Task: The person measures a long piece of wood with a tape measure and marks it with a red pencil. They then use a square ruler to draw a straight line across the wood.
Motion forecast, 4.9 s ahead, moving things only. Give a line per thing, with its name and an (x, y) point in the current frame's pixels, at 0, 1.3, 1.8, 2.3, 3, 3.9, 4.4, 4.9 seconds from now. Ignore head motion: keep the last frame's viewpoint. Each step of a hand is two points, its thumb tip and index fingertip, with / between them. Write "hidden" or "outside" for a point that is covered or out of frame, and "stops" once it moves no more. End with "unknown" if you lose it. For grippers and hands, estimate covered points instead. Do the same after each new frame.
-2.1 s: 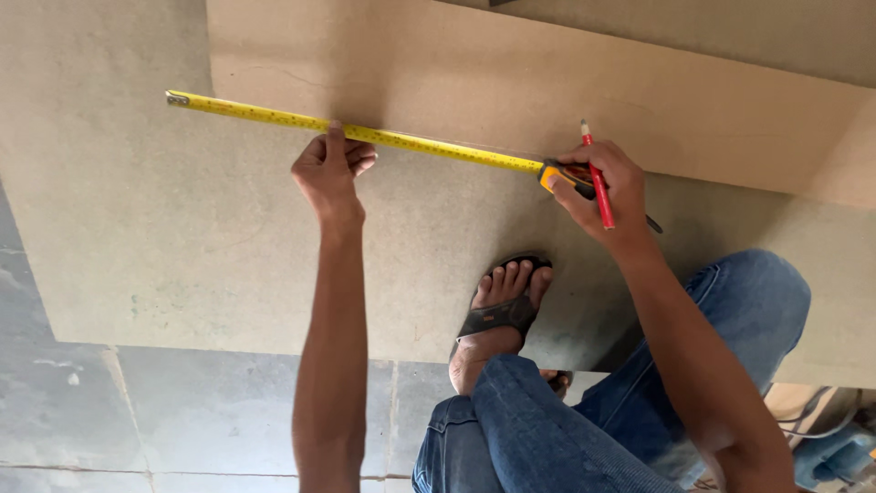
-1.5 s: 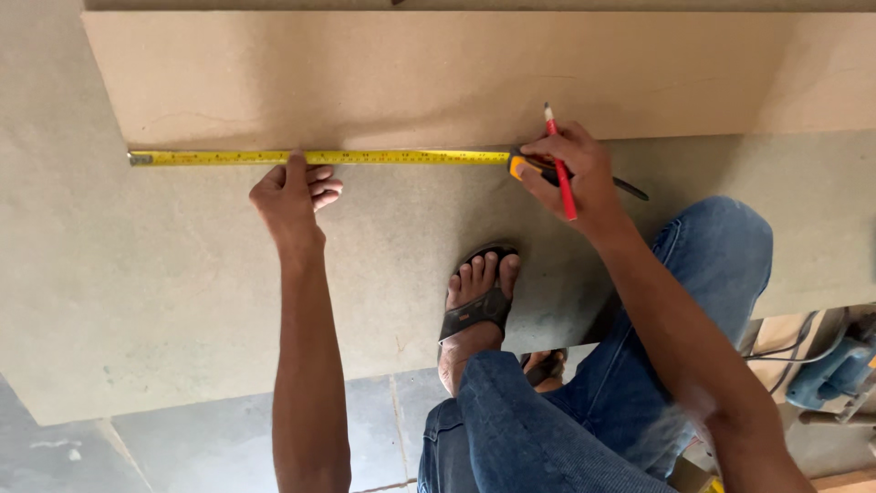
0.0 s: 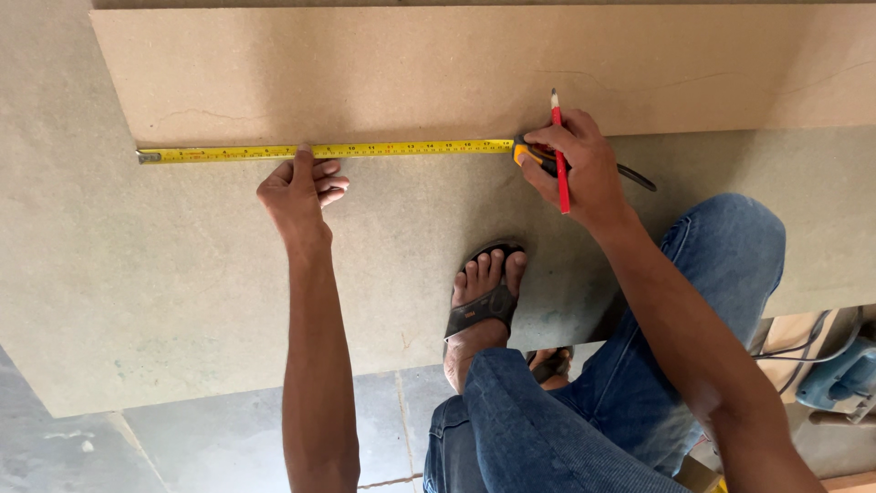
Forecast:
yellow and black tape measure: (534, 156) (590, 209) (600, 221) stops
red pencil: (560, 153) (600, 204) (654, 57) (675, 27) (712, 98) (582, 107) (516, 170) (488, 181)
dark metal try square: outside outside outside outside (402, 61) (415, 103) (423, 113) (419, 114)
left hand: (304, 146)/(324, 157) (424, 142)/(427, 136) outside (557, 34)/(527, 23) (437, 134)/(312, 76) (354, 184)/(351, 145) (372, 182)/(358, 142) (373, 181)/(355, 146)
right hand: (522, 161)/(531, 138) (568, 205)/(598, 165) (632, 50)/outside (655, 9)/outside (600, 138)/(627, 69) (538, 103)/(574, 60) (501, 145)/(492, 109) (478, 169)/(477, 153)

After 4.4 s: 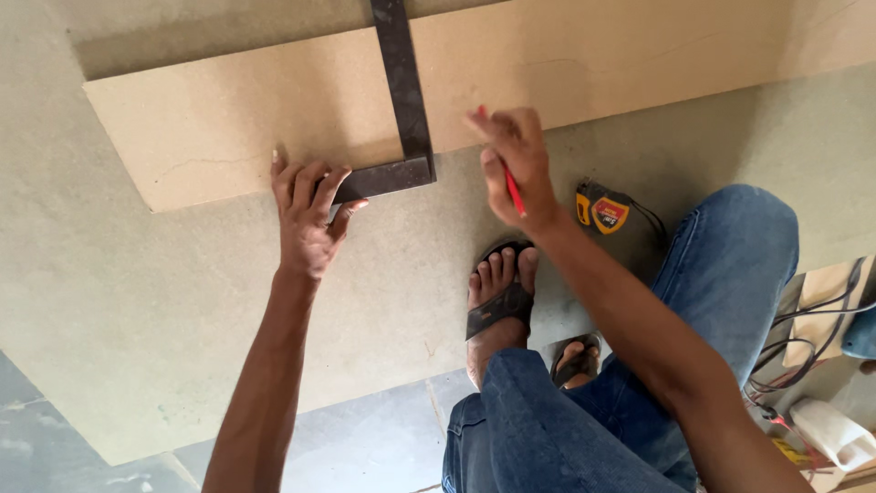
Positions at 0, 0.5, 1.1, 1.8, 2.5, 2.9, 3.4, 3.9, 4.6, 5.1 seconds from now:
red pencil: (506, 173) (481, 187) (477, 188) (478, 184) (479, 188) (471, 187) (446, 77) (482, 178) (469, 201) (449, 76)
right hand: (488, 149)/(473, 116) (469, 177)/(465, 162) (468, 182)/(460, 165) (469, 179)/(460, 161) (465, 181)/(455, 173) (465, 189)/(453, 165) (441, 77)/(428, 45) (480, 182)/(463, 157) (460, 193)/(447, 167) (444, 79)/(425, 30)

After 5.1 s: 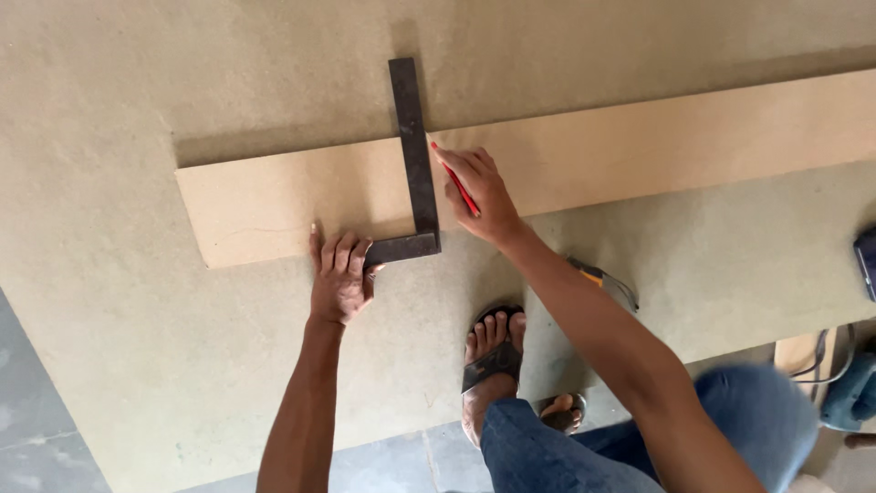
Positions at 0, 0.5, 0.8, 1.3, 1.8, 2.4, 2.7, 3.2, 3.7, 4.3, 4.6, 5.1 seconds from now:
red pencil: (454, 178) (486, 202) (477, 235) (488, 241) (477, 268) (478, 264) (478, 264) (481, 265) (480, 263) (474, 253) (482, 266) (467, 220)
right hand: (450, 179)/(437, 147) (484, 206)/(474, 174) (469, 237)/(472, 210) (483, 240)/(482, 216) (475, 267)/(470, 247) (477, 263)/(471, 242) (477, 263)/(470, 241) (475, 262)/(472, 245) (474, 260)/(470, 243) (469, 252)/(465, 237) (476, 261)/(473, 246) (464, 220)/(458, 200)

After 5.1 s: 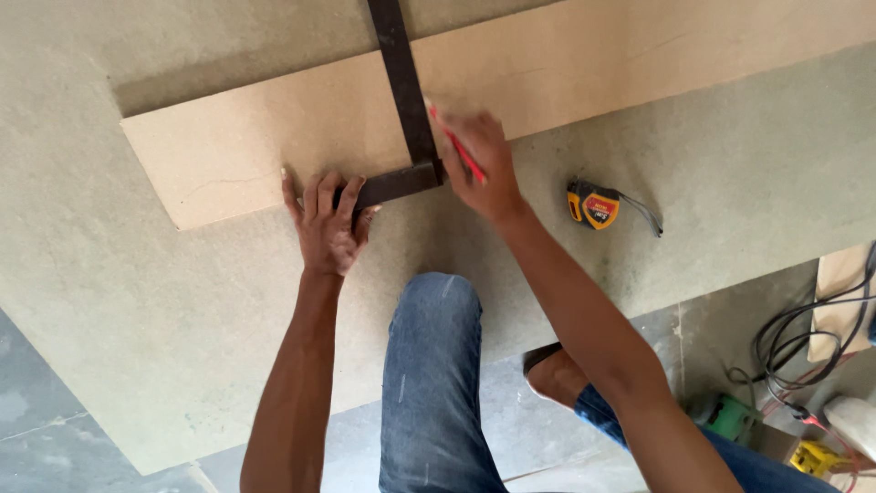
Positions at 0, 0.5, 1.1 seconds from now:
red pencil: (456, 142) (445, 89) (488, 186)
right hand: (452, 144)/(442, 119) (441, 87)/(429, 60) (481, 184)/(470, 165)

